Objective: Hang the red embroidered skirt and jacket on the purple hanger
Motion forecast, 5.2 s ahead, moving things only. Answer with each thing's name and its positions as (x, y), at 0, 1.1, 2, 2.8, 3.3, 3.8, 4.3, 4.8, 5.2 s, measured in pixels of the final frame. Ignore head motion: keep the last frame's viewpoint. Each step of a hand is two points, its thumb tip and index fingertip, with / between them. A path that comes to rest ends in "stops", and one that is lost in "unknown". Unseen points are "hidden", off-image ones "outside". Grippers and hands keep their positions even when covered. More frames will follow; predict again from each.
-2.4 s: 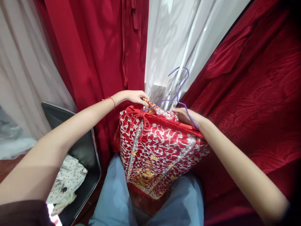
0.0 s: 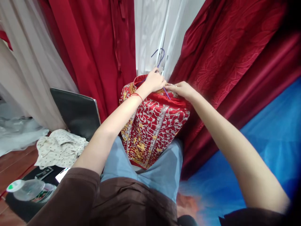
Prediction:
red embroidered jacket: (134, 93) (140, 94) (154, 100) (156, 102) (155, 113) (153, 112) (154, 109) (153, 107) (151, 103)
red embroidered skirt: (150, 129) (149, 131) (145, 135) (144, 132) (143, 150) stops
left hand: (166, 79)/(164, 82) (171, 82)/(166, 82) (171, 85)/(167, 87) (165, 88)/(163, 87) (164, 88)/(166, 84) (136, 121)/(132, 119) (148, 130)/(149, 131) (129, 88)/(127, 84) (121, 81)/(122, 84)
right hand: (166, 88)/(174, 93) (168, 103)/(169, 104) (167, 121)/(165, 118) (175, 127)/(168, 128) (145, 128)/(147, 127) (148, 122)/(153, 125) (146, 114)/(144, 117) (169, 100)/(176, 93) (173, 88)/(178, 93)

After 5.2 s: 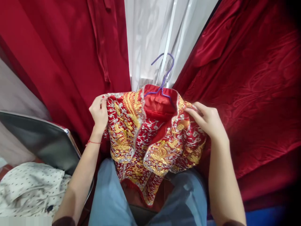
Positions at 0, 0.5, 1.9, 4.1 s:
red embroidered jacket: (153, 131) (150, 132) (155, 121) (152, 124)
left hand: (106, 98)/(110, 101) (120, 107)/(118, 103) (127, 162)/(130, 167) (137, 168)/(135, 174)
right hand: (184, 110)/(190, 116) (183, 112)/(185, 106) (153, 167)/(151, 170) (141, 172)/(143, 168)

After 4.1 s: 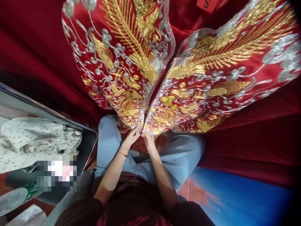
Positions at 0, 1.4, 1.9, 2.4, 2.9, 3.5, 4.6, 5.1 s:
red embroidered jacket: (162, 75) (165, 76) (166, 77) (166, 76) (170, 77) (172, 80) (170, 80) (167, 82)
right hand: (143, 131)/(145, 127) (143, 131)/(146, 126) (143, 131)/(145, 126) (143, 130)/(146, 125) (143, 131)/(143, 136) (144, 128)/(145, 132) (144, 128)/(142, 132) (143, 123)/(144, 130)

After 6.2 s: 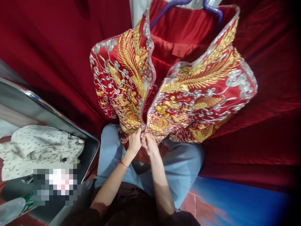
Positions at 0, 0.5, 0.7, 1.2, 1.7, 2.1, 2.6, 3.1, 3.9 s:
red embroidered jacket: (162, 91) (162, 94) (163, 94) (162, 97) (162, 98) (162, 99) (159, 98) (159, 102) (158, 100)
left hand: (140, 134)/(142, 133) (141, 133)/(141, 133) (143, 124)/(143, 125) (147, 122)/(145, 124) (147, 122)/(146, 126) (148, 124)/(143, 129) (100, 73)/(90, 64) (83, 60)/(85, 79) (141, 54)/(123, 57)
right hand: (144, 133)/(142, 138) (145, 125)/(141, 131) (146, 123)/(141, 129) (159, 90)/(147, 99) (161, 80)/(151, 91) (158, 82)/(157, 103) (245, 78)/(258, 66) (235, 71)/(233, 85) (177, 81)/(216, 57)

